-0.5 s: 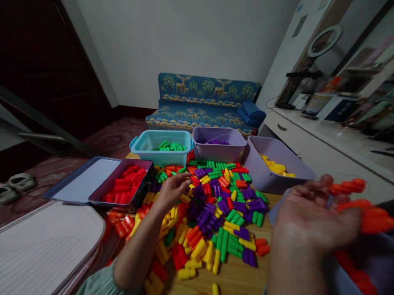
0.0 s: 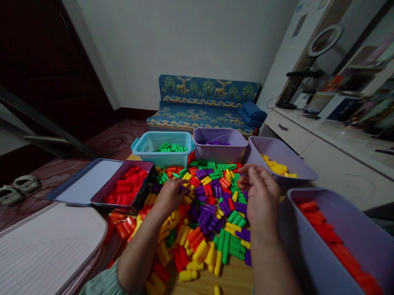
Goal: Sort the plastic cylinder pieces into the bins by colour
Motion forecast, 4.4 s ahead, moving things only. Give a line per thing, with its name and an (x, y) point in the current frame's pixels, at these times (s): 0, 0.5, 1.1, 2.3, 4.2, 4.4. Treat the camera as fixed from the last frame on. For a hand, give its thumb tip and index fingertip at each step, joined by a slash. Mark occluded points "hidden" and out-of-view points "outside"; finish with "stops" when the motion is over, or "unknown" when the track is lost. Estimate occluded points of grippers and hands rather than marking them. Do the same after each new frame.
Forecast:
bunch of purple cylinder pieces: hidden (195, 192) (194, 189) (207, 190) (217, 138) (219, 144)
left hand: (186, 190)/(190, 183) (181, 194)/(191, 187) (189, 190)/(191, 187) (199, 195)/(199, 190) unknown
right hand: (250, 171)/(247, 170) (204, 200)/(196, 186) (203, 195)/(200, 187) (219, 192)/(218, 189) (214, 137)/(216, 135) (217, 149)/(220, 143)

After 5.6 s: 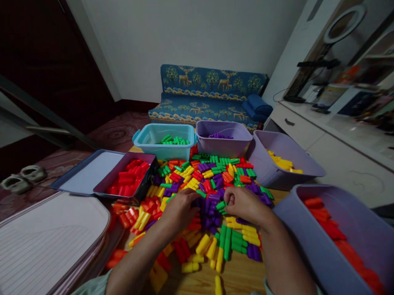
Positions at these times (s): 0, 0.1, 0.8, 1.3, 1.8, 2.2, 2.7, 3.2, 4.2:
bunch of green cylinder pieces: (220, 206) (217, 197) (206, 184) (202, 189) (202, 189) (208, 181) (204, 182) (197, 185) (176, 135)
left hand: (196, 207)/(203, 197) (189, 198)/(196, 192) (187, 190)/(192, 184) (175, 182)/(181, 170) (168, 177)/(175, 168) (192, 175)/(193, 170) (198, 175)/(202, 178) (203, 183)/(201, 175) (177, 127)/(170, 123)
right hand: (231, 208)/(227, 205) (226, 200)/(224, 197) (203, 187)/(203, 176) (223, 178)/(225, 175) (213, 194)/(198, 185) (209, 184)/(208, 181) (204, 186)/(207, 183) (201, 191)/(200, 179) (176, 134)/(183, 121)

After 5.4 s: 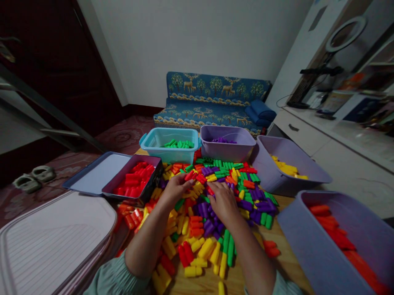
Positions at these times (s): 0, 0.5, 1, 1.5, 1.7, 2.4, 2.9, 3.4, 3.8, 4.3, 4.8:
bunch of red cylinder pieces: (198, 180) (201, 181) (202, 182) (198, 182) (169, 164) (139, 168) hidden hidden hidden hidden hidden
bunch of purple cylinder pieces: hidden hidden hidden hidden (210, 209) (210, 209) (210, 209) (210, 209) (210, 209) (216, 204) (216, 198)
left hand: (196, 180)/(194, 181) (197, 183)/(198, 177) (192, 180)/(202, 176) (199, 184)/(200, 175) (167, 164)/(167, 160) (156, 162)/(157, 156) (195, 185)/(196, 179) (207, 187)/(209, 182) (204, 187)/(204, 186) (214, 219)/(215, 203) (208, 212)/(211, 205)
right hand: (210, 195)/(207, 183) (211, 185)/(208, 180) (209, 183)/(208, 179) (206, 185)/(205, 182) (210, 183)/(208, 181) (213, 192)/(211, 186) (206, 212)/(197, 204) (212, 187)/(207, 178) (232, 208)/(227, 194) (231, 200)/(232, 195) (218, 198)/(217, 190)

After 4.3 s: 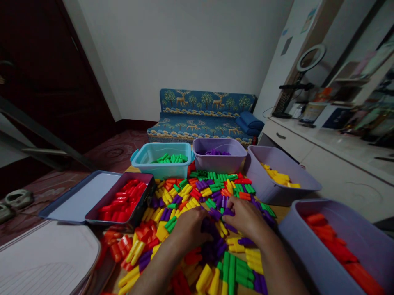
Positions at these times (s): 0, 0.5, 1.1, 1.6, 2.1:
bunch of purple cylinder pieces: (211, 225) (210, 217) (205, 215) (206, 214) (206, 209)
left hand: (211, 240)/(212, 222) (204, 233)/(207, 224) (203, 207)/(200, 204) (200, 195)/(209, 198) (202, 203)/(205, 195)
right hand: (228, 217)/(228, 211) (214, 216)/(213, 206) (219, 199)/(219, 199) (207, 198)/(205, 199) (208, 204)/(203, 191)

